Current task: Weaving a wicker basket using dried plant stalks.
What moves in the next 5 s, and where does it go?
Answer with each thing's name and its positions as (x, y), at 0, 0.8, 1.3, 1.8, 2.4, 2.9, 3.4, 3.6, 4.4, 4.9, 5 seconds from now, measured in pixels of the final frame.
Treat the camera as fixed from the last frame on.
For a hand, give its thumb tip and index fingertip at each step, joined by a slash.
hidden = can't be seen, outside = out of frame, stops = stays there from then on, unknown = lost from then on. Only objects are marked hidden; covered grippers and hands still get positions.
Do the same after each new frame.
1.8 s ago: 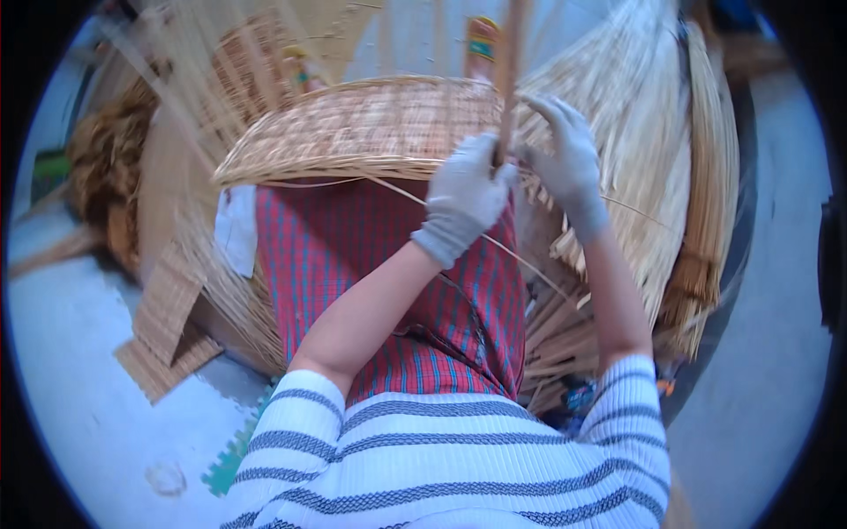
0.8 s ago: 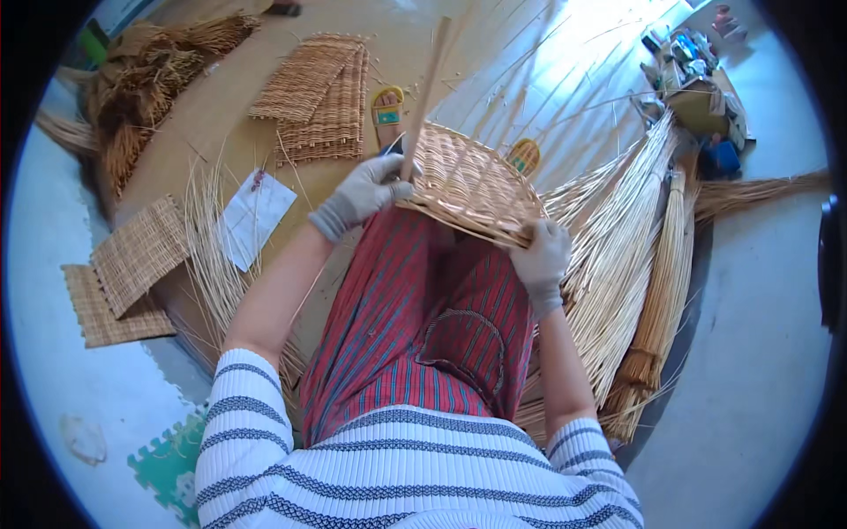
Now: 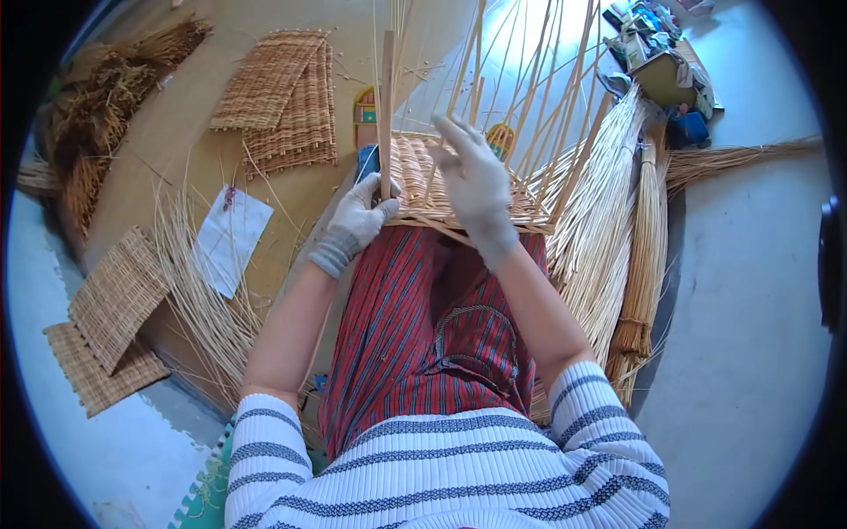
single dried stalk: hidden hidden hidden hidden hidden hidden hidden hidden (278, 364) (236, 308) (280, 277)
left hand: (396, 202)/(394, 195) (398, 210)/(404, 187) (397, 212)/(415, 192) (394, 208)/(409, 192) (394, 210)/(392, 197) (398, 209)/(386, 193) (397, 205)/(386, 190) (409, 186)/(406, 180) (303, 379)/(300, 377) (294, 365)/(299, 353) (340, 353)/(351, 340)
right hand: (442, 152)/(448, 114) (418, 218)/(419, 157) (474, 180)/(486, 147) (510, 212)/(507, 184) (461, 223)/(457, 188) (504, 247)/(520, 213) (514, 225)/(524, 201) (482, 222)/(520, 173) (489, 221)/(527, 175) (501, 243)/(510, 209) (498, 269)/(495, 242)

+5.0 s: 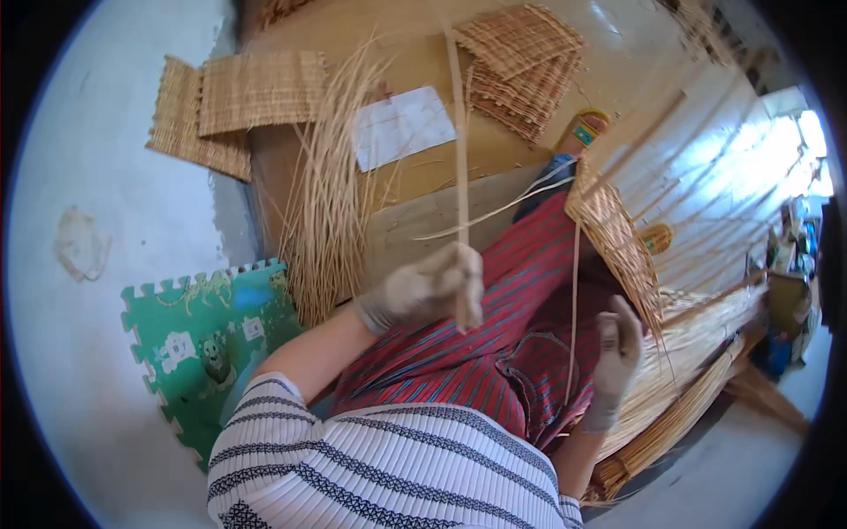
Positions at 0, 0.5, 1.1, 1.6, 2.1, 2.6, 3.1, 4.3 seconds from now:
unfinished wicker basket: (615, 241) (615, 241) (615, 241) (620, 224) (618, 229) (588, 210) (618, 221) (621, 223)
single dried stalk: (461, 179) (631, 338) (635, 356) (648, 322) hidden hidden hidden hidden
left hand: (456, 280)/(471, 277) (602, 314)/(617, 309) (577, 284)/(592, 279) (602, 283)/(631, 270) (613, 256)/(628, 252) (611, 270)/(625, 259) (435, 228)/(438, 214) (363, 261)/(355, 246)
right hand: (608, 319)/(619, 298) (639, 352)/(637, 346) (625, 329)/(628, 326) (637, 298)/(627, 288) (676, 213)/(708, 173) (610, 292)/(641, 280) (644, 287)/(662, 272) (643, 291)/(667, 271)

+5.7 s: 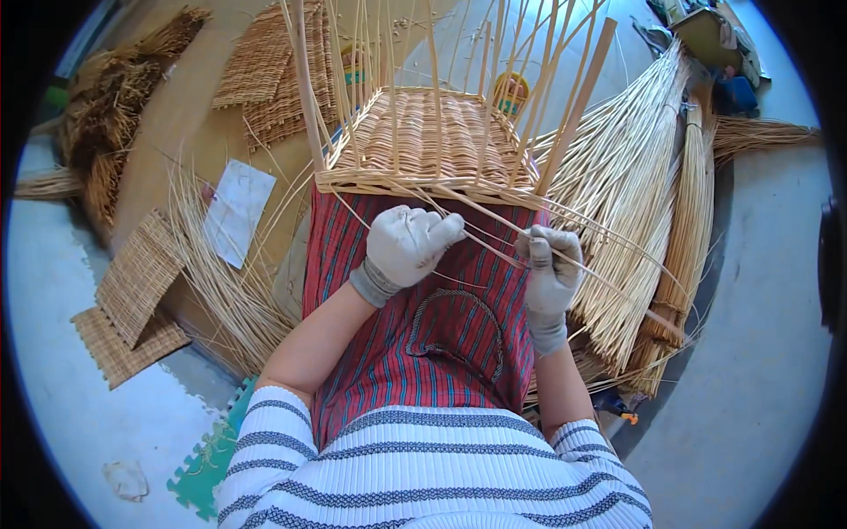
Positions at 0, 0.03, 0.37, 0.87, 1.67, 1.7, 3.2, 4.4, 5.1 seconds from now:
unfinished wicker basket: (430, 143) (430, 143) (430, 143) (423, 142) (419, 143) (420, 143) (415, 124) (439, 150) (444, 143)
single dried stalk: (562, 257) (559, 255) (523, 278) hidden hidden hidden hidden hidden hidden
left hand: (454, 236)/(456, 222) (455, 235)/(456, 221) (447, 242)/(457, 226) (461, 198)/(488, 159) (487, 195)/(505, 174) (489, 194)/(508, 171) (475, 181)/(463, 158) (355, 175)/(349, 168) (338, 170)/(343, 165)
right hand: (534, 237)/(537, 231) (533, 239)/(537, 232) (476, 238)/(477, 226) (517, 112)/(532, 76) (532, 181)/(527, 175) (538, 194)/(534, 188) (504, 175)/(527, 100) outside (406, 191)/(410, 187)

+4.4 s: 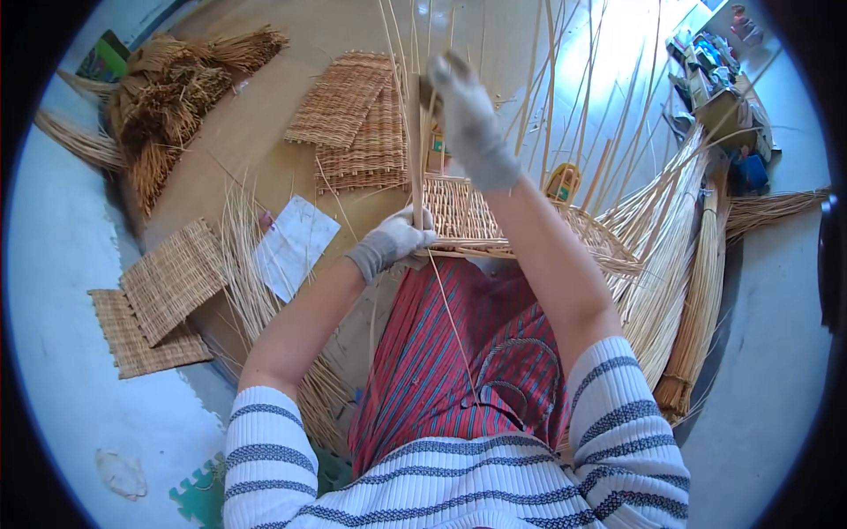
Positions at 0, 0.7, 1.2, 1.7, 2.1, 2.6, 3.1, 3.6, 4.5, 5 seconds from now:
left hand: (436, 235)/(432, 228) (427, 228)/(428, 224) (427, 223)/(428, 224) (432, 219)/(429, 224) (430, 217)/(426, 224) (435, 218)/(430, 219) (433, 225)/(427, 225) (429, 219)/(410, 213) (475, 240)/(494, 213) (477, 239)/(499, 214)
right hand: (440, 66)/(444, 53) (485, 256)/(485, 254) (428, 167)/(428, 122) (438, 175)/(471, 148) (429, 156)/(439, 126) (486, 272)/(476, 252) (511, 188)/(525, 163) (493, 234)/(510, 191) (543, 154)/(559, 115) (530, 232)/(525, 201)

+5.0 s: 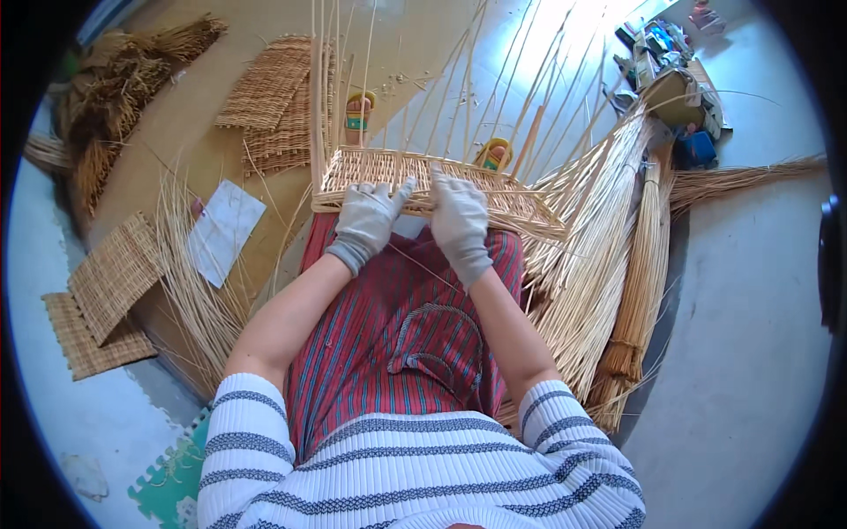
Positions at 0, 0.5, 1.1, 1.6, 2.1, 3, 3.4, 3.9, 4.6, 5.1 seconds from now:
unfinished wicker basket: (437, 189) (434, 187) (420, 168) (429, 186) (450, 199) (426, 194) (433, 181) stops
red-handled pruning shears: hidden hidden hidden hidden hidden hidden (484, 369) (494, 249) (471, 247) (437, 229)
bunch of stalk offcuts: hidden hidden hidden hidden hidden hidden hidden (512, 305) (498, 308) (484, 331)
left hand: (387, 208)/(410, 182) (385, 199)/(398, 159) (383, 171)/(378, 151) (402, 205)/(405, 164) (400, 214)/(403, 171) (397, 213)/(419, 179) (511, 228)/(515, 224) (486, 285)/(504, 275) (478, 298)/(502, 284) (454, 317)/(486, 302)
right hand: (440, 197)/(434, 165) (413, 205)/(431, 164) (411, 170)/(426, 146) (466, 197)/(476, 174) (499, 231)/(501, 219) (448, 368)/(467, 385) (470, 373)/(475, 365) (491, 268)/(520, 236) (467, 260)/(487, 228) (438, 248)/(463, 213)

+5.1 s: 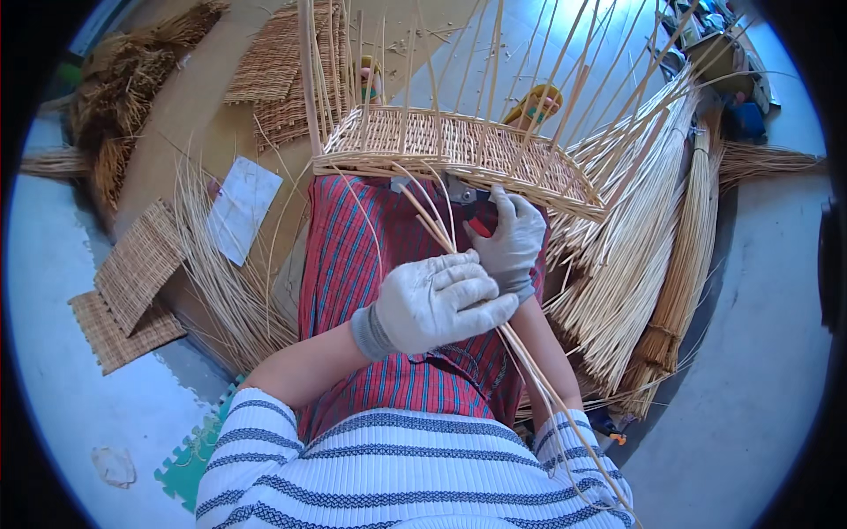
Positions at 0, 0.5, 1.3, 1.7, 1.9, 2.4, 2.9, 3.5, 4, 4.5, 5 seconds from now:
unfinished wicker basket: (453, 153) (453, 153) (453, 153) (453, 153) (453, 153) (453, 153) (453, 153) (453, 153) (470, 150) (421, 175) (483, 170)
red-handled pruning shears: (468, 204) (442, 205) (442, 195) (444, 207) (436, 203) (415, 193) (374, 174) (508, 252) (623, 197) (612, 284) (609, 287)
bunch of stalk offcuts: (508, 333) (554, 275) (545, 358) (494, 415) (455, 239) (399, 277) (339, 266) (188, 272) hidden hidden hidden
left hand: (477, 314)/(511, 302) (528, 276)/(547, 256) (546, 407)/(582, 401) (527, 459)/(590, 447) (488, 246)/(505, 192) (444, 264)/(446, 238) (377, 241)/(371, 185) (233, 284)/(240, 280) (262, 271)/(258, 261) (476, 298)/(479, 267) (389, 252)/(393, 219)
right hand: (470, 224)/(496, 187) (436, 209)/(464, 183) (432, 223)/(463, 193) (437, 230)/(469, 197) (453, 234)/(471, 214) (427, 223)/(445, 180) (393, 186)/(395, 161) (513, 273)/(525, 242) (608, 188)/(604, 192) (588, 281)/(578, 280) (597, 277)/(592, 273)

